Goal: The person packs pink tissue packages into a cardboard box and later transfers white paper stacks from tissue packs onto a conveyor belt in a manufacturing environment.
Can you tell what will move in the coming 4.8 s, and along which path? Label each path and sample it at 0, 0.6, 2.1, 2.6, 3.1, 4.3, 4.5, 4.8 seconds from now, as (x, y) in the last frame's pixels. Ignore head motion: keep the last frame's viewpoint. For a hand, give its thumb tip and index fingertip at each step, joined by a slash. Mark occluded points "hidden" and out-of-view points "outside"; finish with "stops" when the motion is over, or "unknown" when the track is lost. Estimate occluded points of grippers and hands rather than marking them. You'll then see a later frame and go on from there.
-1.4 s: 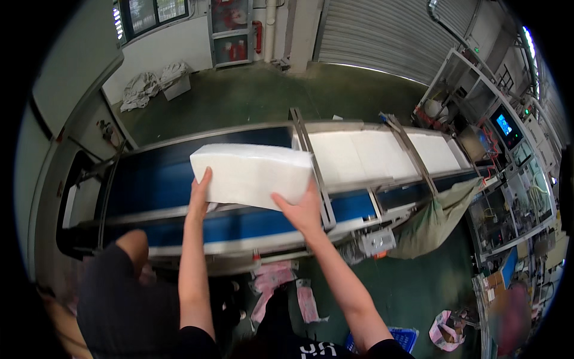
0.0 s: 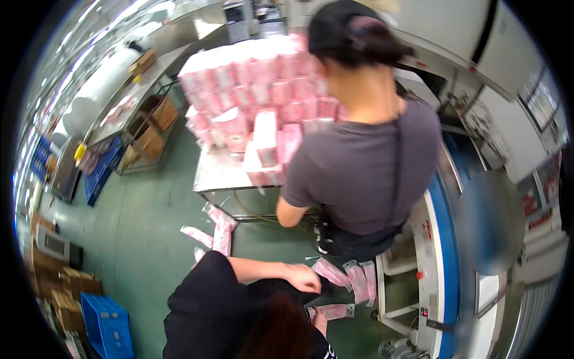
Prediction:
pink tissue pack wrapper: hidden (184, 78) (194, 186) (208, 168) (199, 174) (218, 185) (217, 205) (183, 219)
left hand: (315, 292)/(319, 292) (188, 94)/(181, 87) (188, 164)/(185, 169) (188, 157)/(188, 155) (178, 140)/(180, 146) (212, 202)/(216, 206) (204, 203)/(205, 210) (151, 219)/(155, 222)
right hand: (307, 314)/(315, 307) (244, 262)/(253, 256) (189, 176)/(196, 155) (187, 177)/(190, 174) (184, 182)/(191, 186) (214, 197)/(216, 203) stops

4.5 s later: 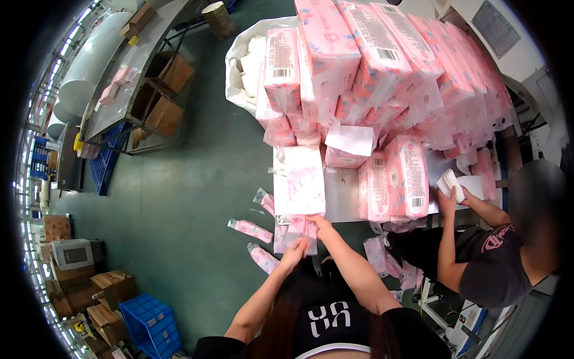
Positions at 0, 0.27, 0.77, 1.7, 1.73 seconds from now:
pink tissue pack wrapper: (302, 220) (273, 259) (247, 299) hidden hidden
loose white tissue sheet: (350, 139) (350, 139) (348, 139) (264, 203) (261, 196)
left hand: (305, 241)/(307, 250) (242, 290)/(248, 291) (334, 146)/(343, 138) (259, 183)/(254, 181) (257, 179)/(250, 177)
right hand: (303, 218)/(305, 216) (304, 215)/(306, 214) (294, 220)/(291, 221) stops

